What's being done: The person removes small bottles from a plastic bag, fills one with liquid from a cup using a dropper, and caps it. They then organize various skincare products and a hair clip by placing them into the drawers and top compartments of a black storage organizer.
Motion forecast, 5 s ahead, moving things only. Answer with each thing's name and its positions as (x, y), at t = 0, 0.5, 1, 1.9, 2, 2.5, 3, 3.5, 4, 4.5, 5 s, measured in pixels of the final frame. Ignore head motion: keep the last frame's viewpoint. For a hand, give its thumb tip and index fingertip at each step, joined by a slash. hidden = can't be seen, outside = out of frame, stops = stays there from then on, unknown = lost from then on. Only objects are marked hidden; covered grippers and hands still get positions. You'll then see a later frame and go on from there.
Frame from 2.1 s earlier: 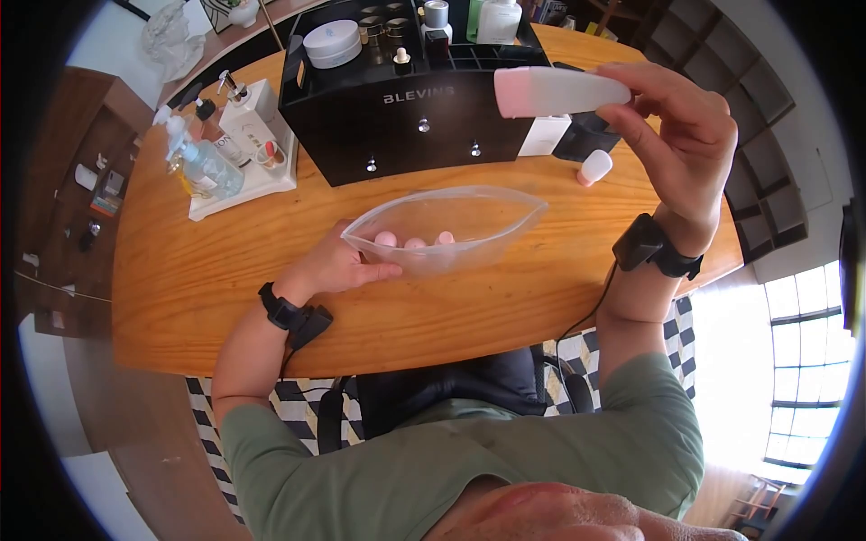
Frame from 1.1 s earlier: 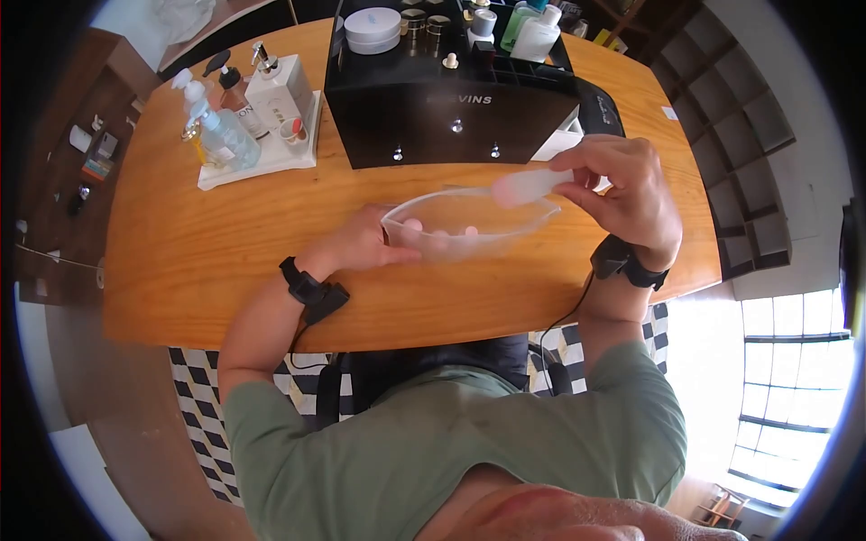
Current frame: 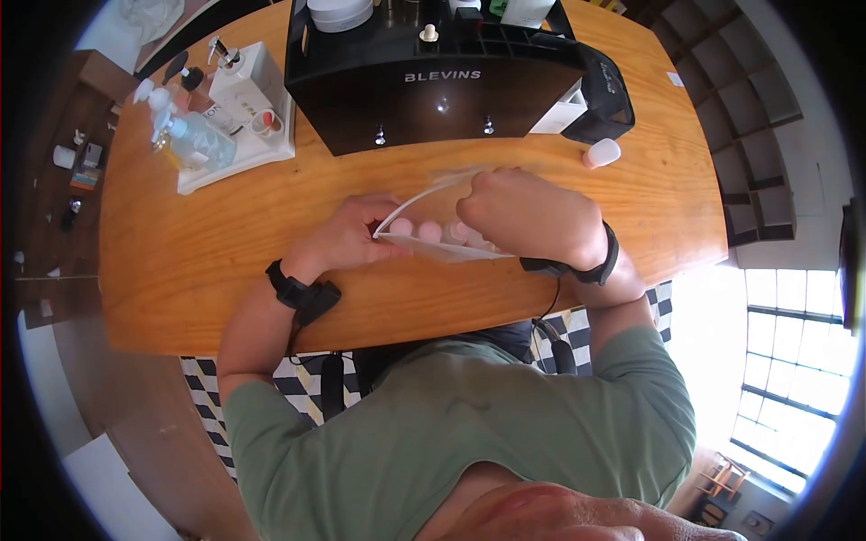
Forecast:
translucent plastic zip bag: (433, 220) (435, 216) (460, 217) (462, 217) (462, 216) (462, 217) (457, 217) stops
frosted squeeze tube with pink cap: (601, 154) (601, 154) (602, 155) (605, 156) (605, 156) (610, 152) (564, 171) (528, 214) (522, 219) stops
right hand: (485, 224)/(491, 223) (485, 225)/(495, 228) (552, 163)/(565, 163) (614, 151)/(625, 141) (611, 152)/(623, 143) (621, 149)/(629, 141) (596, 164)/(596, 138) (550, 213)/(544, 197) (540, 208)/(546, 204) (536, 214)/(538, 199) (534, 216)/(538, 201)

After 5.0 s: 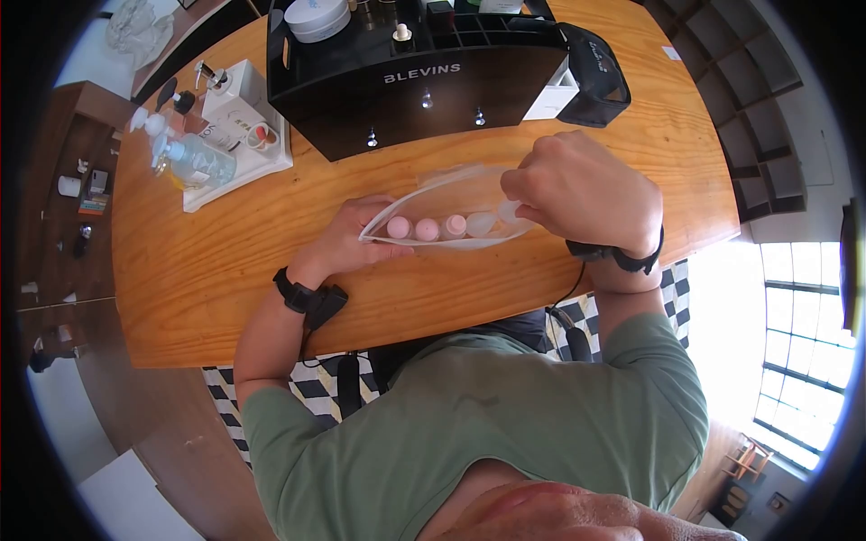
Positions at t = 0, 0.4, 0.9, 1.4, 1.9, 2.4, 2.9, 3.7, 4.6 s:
translucent plastic zip bag: (449, 207) (446, 206) (444, 205) (447, 206) (444, 203) (435, 192) (433, 187) (428, 185) (423, 180)
frosted squeeze tube with pink cap: (480, 223) (480, 223) (476, 224) (475, 222) (474, 218) (466, 207) (464, 201) (463, 197) (458, 194)
frosted squeeze tube with pink cap: (510, 212) (506, 208) (501, 203) (499, 201) (501, 202) (493, 190) (488, 185) stops
left hand: (410, 253)/(415, 215) (410, 252)/(411, 221) (410, 252)/(410, 216) (410, 252)/(411, 215) (406, 246)/(408, 214) (398, 232)/(400, 188) (396, 230)/(403, 200) (392, 224)/(393, 180) (392, 219)/(397, 202)
right hand: (528, 205)/(530, 190) (521, 192)/(530, 189) (515, 191)/(513, 170) (533, 163)/(529, 153) (528, 169)/(528, 157) (526, 150)/(528, 148) (520, 151)/(522, 140) (527, 162)/(537, 159) (508, 172)/(488, 167)

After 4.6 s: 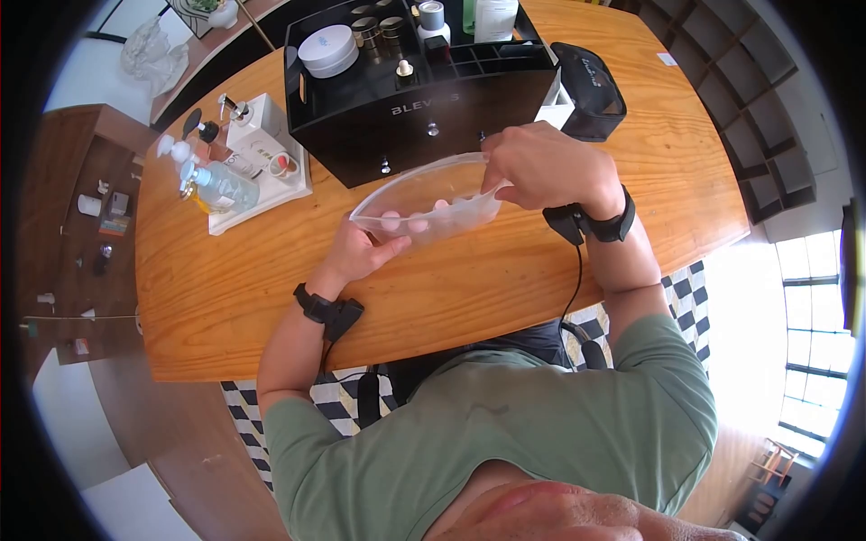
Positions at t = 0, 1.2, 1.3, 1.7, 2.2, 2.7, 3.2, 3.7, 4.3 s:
translucent plastic zip bag: (430, 202) (442, 202) (441, 201) (443, 205) (456, 219) (466, 214) (470, 207) stops
frosted squeeze tube with pink cap: (463, 212) (471, 212) (472, 212) (475, 216) (483, 223) (483, 220) (477, 214) (476, 208) (473, 206)
frosted squeeze tube with pink cap: (486, 206) (496, 201) (496, 202) (499, 205) (506, 211) (506, 210) (502, 205) stops
left hand: (404, 239)/(409, 223) (389, 226)/(390, 202) (383, 219)/(384, 203) (374, 215)/(375, 204) (418, 215)/(415, 187) (444, 200)/(446, 172) (450, 215)/(451, 193) (444, 211)/(437, 194) (445, 208)/(437, 196)
right hand: (507, 189)/(488, 185) (517, 162)/(518, 156) (518, 161)/(517, 152) (527, 164)/(531, 157) (517, 170)/(514, 165) (510, 172)/(511, 168) (524, 180)/(523, 167) (527, 175)/(536, 163) (510, 183)/(516, 172)

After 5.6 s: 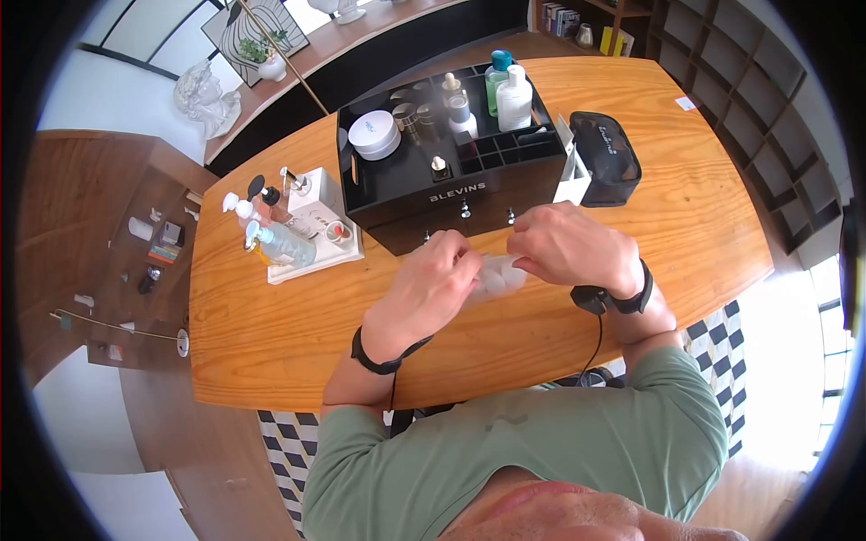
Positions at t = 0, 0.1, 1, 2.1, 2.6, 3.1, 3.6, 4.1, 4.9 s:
left hand: (477, 282)/(471, 271) (476, 280)/(467, 268) (455, 279)/(446, 270) (449, 268)/(446, 267) (482, 266)/(488, 254) (483, 268)/(489, 260) (485, 266)/(489, 261) (493, 265)/(490, 263) (485, 262)/(488, 259)
right hand: (521, 265)/(534, 254) (521, 266)/(532, 253) (534, 248)/(535, 246) (531, 254)/(539, 245) (533, 240)/(544, 241) (532, 251)/(542, 248) (524, 253)/(533, 250) (521, 251)/(529, 250) (527, 253)/(536, 247)

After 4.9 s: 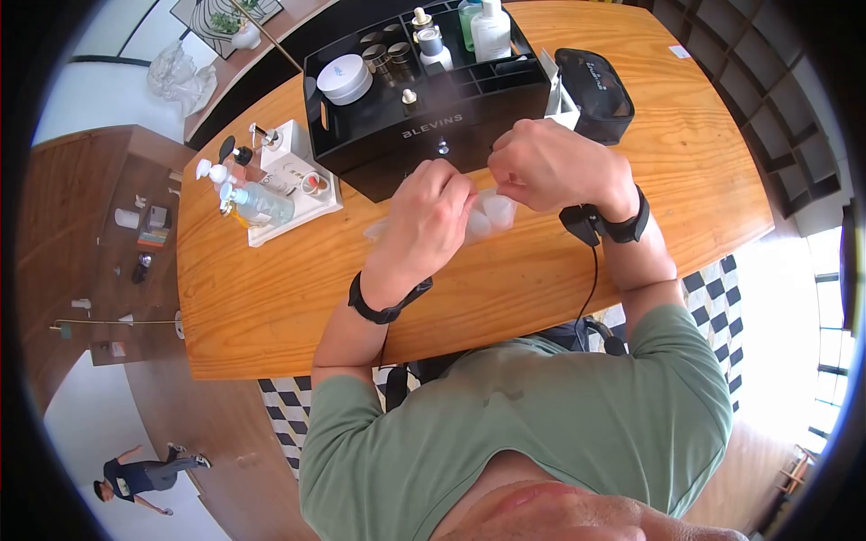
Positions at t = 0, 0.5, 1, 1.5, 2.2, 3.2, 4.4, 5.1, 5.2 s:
translucent plastic zip bag: (484, 218) (486, 218) (490, 214) (483, 213) (463, 225) (450, 227) (446, 225) (449, 209) (448, 209)
left hand: (465, 197)/(468, 193) (475, 196)/(474, 192) (472, 195)/(475, 192) (465, 198)/(464, 186) (445, 204)/(441, 200) (430, 208)/(426, 202) (417, 210)/(413, 207) (401, 195)/(403, 192) (401, 195)/(402, 192)
right hand: (512, 187)/(522, 179) (498, 186)/(509, 181) (511, 185)/(522, 178) (513, 181)/(522, 175) (476, 196)/(486, 189) (468, 190)/(478, 188) (461, 194)/(470, 187) (466, 180)/(472, 173) (465, 180)/(474, 172)

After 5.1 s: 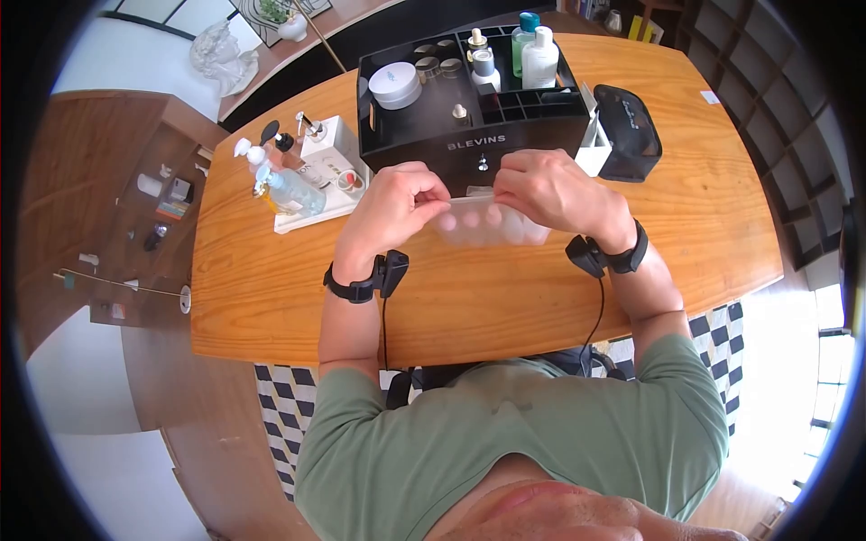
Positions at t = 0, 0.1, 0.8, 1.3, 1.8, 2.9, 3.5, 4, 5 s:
translucent plastic zip bag: (484, 222) (483, 222) (482, 222) (481, 222) (481, 221) (490, 227) (498, 229) (497, 226) (466, 231)
frosted squeeze tube with pink cap: (513, 226) (511, 226) (510, 228) (509, 228) (508, 228) (510, 230) (509, 233) (510, 231) (472, 237)
frosted squeeze tube with pink cap: (534, 231) (535, 232) (532, 233) (532, 231) (530, 230) (532, 236) (533, 236) (532, 230) (495, 226)
left hand: (440, 203)/(443, 200) (440, 203)/(441, 200) (451, 201)/(447, 198) (429, 200)/(432, 195) (422, 199)/(429, 193) (467, 206)/(471, 201) (478, 208)/(484, 201) (478, 212)/(481, 210) (431, 219)/(425, 221)
right hand: (504, 197)/(510, 191) (503, 197)/(513, 191) (502, 199)/(513, 192) (503, 197)/(515, 191) (505, 197)/(512, 189) (503, 201)/(517, 197) (499, 203)/(512, 196) (517, 205)/(529, 198) (548, 218)/(562, 188)

